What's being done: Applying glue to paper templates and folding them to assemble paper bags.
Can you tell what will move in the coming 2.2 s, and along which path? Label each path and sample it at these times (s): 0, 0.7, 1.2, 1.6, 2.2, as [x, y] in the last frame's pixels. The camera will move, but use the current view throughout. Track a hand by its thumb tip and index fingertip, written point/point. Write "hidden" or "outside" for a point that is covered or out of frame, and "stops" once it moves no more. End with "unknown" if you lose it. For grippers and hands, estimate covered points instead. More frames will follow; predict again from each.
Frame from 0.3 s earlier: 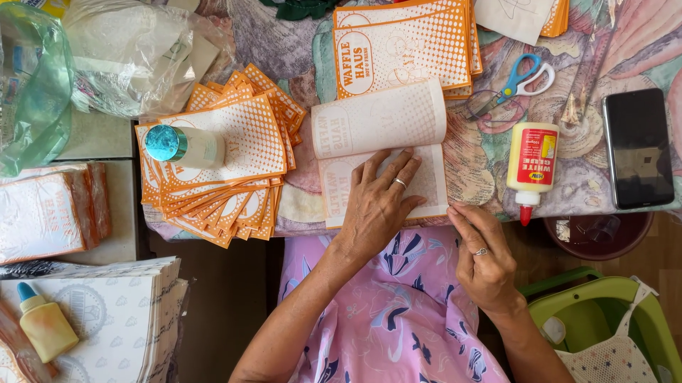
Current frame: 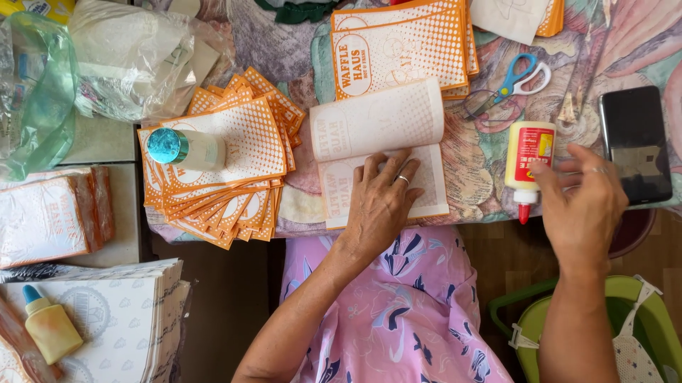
white glue bottle with red label and nozzle: [530, 162] [508, 150] [499, 145] [508, 191] [420, 212]
left hand: [419, 187]/[415, 163] [425, 205]/[414, 147] [426, 211]/[413, 148] [425, 211]/[410, 149] [400, 164]/[410, 158]
right hand: [536, 167]/[568, 151] [496, 160]/[532, 143] [485, 153]/[519, 143] [498, 203]/[528, 187] [417, 228]/[442, 210]

